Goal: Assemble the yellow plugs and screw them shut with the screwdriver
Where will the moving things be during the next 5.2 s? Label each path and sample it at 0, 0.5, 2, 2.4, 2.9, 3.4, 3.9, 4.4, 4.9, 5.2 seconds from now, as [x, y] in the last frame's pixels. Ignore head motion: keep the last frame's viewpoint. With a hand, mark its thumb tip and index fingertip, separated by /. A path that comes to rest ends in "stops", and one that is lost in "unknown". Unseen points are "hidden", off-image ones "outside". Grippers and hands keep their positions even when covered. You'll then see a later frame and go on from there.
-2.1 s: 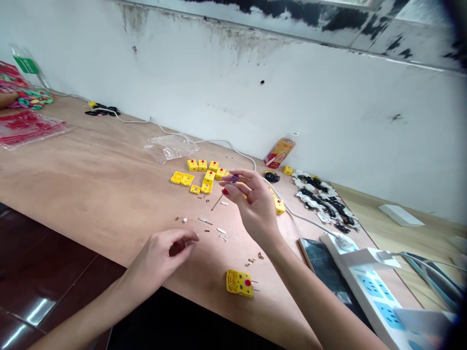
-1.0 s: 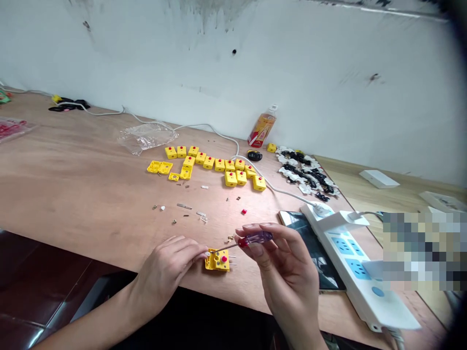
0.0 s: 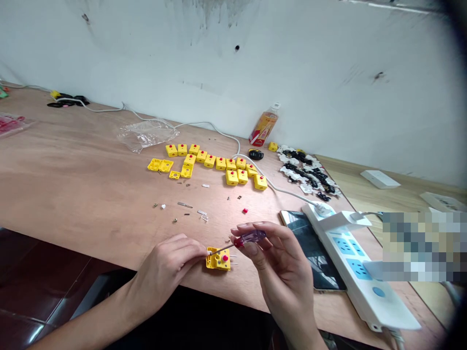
screwdriver with purple and red handle: [242, 240] [243, 237] [241, 235] [234, 246] [233, 247] [228, 247] [237, 249] [234, 256] [231, 264] [228, 261]
yellow plug with red button: [219, 259] [219, 259] [218, 259] [220, 261] [219, 260] [219, 261] [222, 264] [223, 271] [222, 274] [222, 275]
left hand: [202, 255]/[212, 259] [202, 254]/[211, 257] [199, 253]/[210, 257] [203, 259]/[211, 262] [213, 261]/[212, 263] [210, 252]/[216, 259] [212, 258]/[216, 265] [208, 260]/[217, 268] [209, 265]/[217, 273] [211, 267]/[217, 274]
right hand: [249, 241]/[252, 228] [250, 237]/[254, 224] [246, 238]/[251, 224] [229, 250]/[238, 238] [224, 252]/[240, 240] [228, 250]/[230, 241] [232, 253]/[249, 244] [231, 261]/[240, 251] [235, 268]/[233, 260] [229, 271]/[230, 255]

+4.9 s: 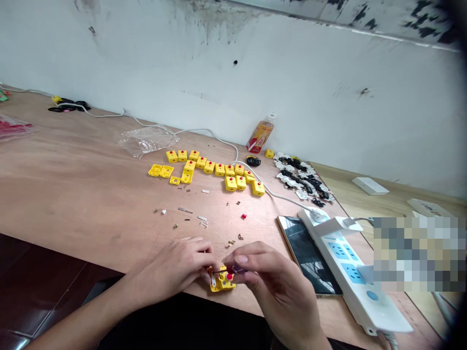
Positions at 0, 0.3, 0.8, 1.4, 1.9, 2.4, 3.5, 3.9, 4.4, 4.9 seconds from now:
screwdriver with purple and red handle: [233, 268] [230, 266] [236, 269] [235, 277] [233, 272] [231, 269] [234, 272] [232, 265] [194, 163] [195, 162]
yellow plug with red button: [223, 280] [223, 281] [220, 278] [220, 275] [223, 276] [222, 279] [223, 276] [222, 276] [222, 271] [213, 269]
left hand: [209, 270]/[218, 278] [212, 273]/[218, 279] [220, 282]/[217, 282] [220, 283]/[214, 281] [220, 286]/[215, 281] [220, 286]/[214, 278] [221, 290]/[215, 278] [223, 293]/[216, 277] [217, 280]/[218, 279] [197, 237]/[193, 240]
right hand: [236, 272]/[236, 264] [230, 276]/[232, 259] [230, 275]/[246, 268] [229, 282]/[246, 280] [229, 279]/[244, 276] [233, 275]/[239, 264] [238, 274]/[241, 267] [236, 268]/[247, 263] [189, 164]/[202, 159] [189, 165]/[203, 159]

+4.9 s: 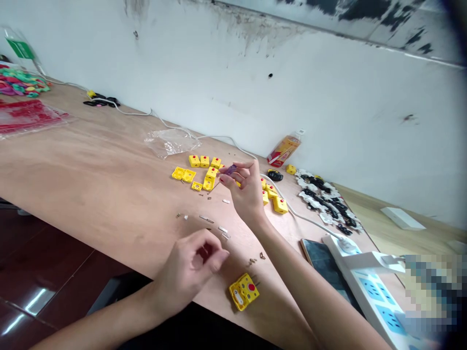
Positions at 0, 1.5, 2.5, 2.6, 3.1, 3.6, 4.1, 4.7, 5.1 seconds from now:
screwdriver with purple and red handle: [227, 173] [309, 309] [292, 313] [290, 312] [283, 305] [289, 306] [283, 310] [292, 311] [293, 319]
yellow plug with red button: [244, 292] [253, 298] stops
left hand: [227, 253]/[220, 255] [251, 310]/[252, 289] [233, 293]/[242, 302] [233, 293]/[242, 302] [233, 293]/[242, 301] [233, 292]/[242, 301] [232, 298]/[241, 302] stops
right hand: [221, 175]/[236, 170] [308, 316]/[362, 321] [275, 319]/[339, 328] [276, 318]/[328, 320] [279, 310]/[313, 313] [275, 311]/[328, 321] [276, 317]/[313, 326] [281, 313]/[329, 329] [278, 319]/[327, 336]

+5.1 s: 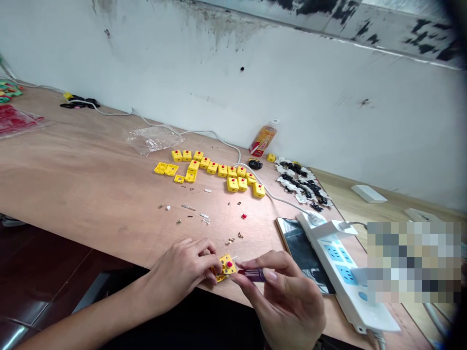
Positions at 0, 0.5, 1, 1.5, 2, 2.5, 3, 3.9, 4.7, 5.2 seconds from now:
screwdriver with purple and red handle: [250, 274] [242, 270] [246, 271] [250, 269] [244, 265] [273, 244] stops
yellow plug cover: [190, 175] [190, 175] [190, 175] [190, 175] [190, 175] [195, 172] [206, 182] [219, 265] [215, 263] [215, 263]
left hand: [211, 271]/[218, 272] [214, 274]/[219, 273] [212, 272]/[218, 272] [213, 272]/[218, 272] [210, 269]/[218, 271] [197, 186]/[199, 191] [205, 187]/[201, 191] [214, 273]/[226, 270] [159, 204]/[166, 201] [164, 175]/[169, 178]
right hand: [241, 277]/[267, 277] [242, 275]/[258, 274] [248, 271]/[263, 275] [246, 267]/[265, 265] [244, 268]/[259, 265] [265, 237]/[261, 227] [280, 258]/[274, 243] [233, 266]/[220, 258] [276, 247]/[269, 224] [277, 256]/[260, 240]

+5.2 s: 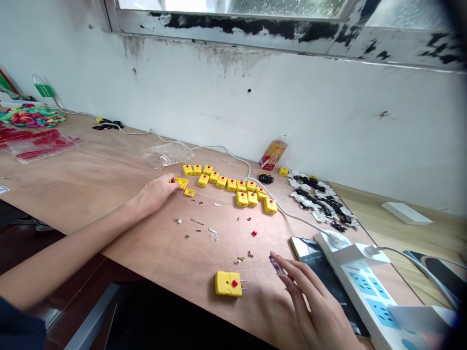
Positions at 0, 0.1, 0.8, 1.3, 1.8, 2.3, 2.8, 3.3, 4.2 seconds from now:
screwdriver with purple and red handle: [277, 266] [277, 266] [283, 276] [308, 286] [291, 308] [283, 309] [261, 279] [249, 279] [246, 275]
left hand: [174, 189]/[179, 192] [175, 187]/[178, 192] [168, 191]/[174, 195] [176, 212]/[177, 214] [217, 266]/[202, 266] [222, 280]/[211, 274] [229, 283]/[235, 254] [225, 283]/[235, 269] [231, 295]/[232, 286]
right hand: [290, 282]/[271, 261] [291, 284]/[271, 264] [291, 285]/[273, 265] [313, 293]/[312, 267] [294, 310]/[323, 311] [290, 310]/[317, 313] [263, 290]/[270, 266] [252, 288]/[250, 270] [241, 280]/[253, 279]

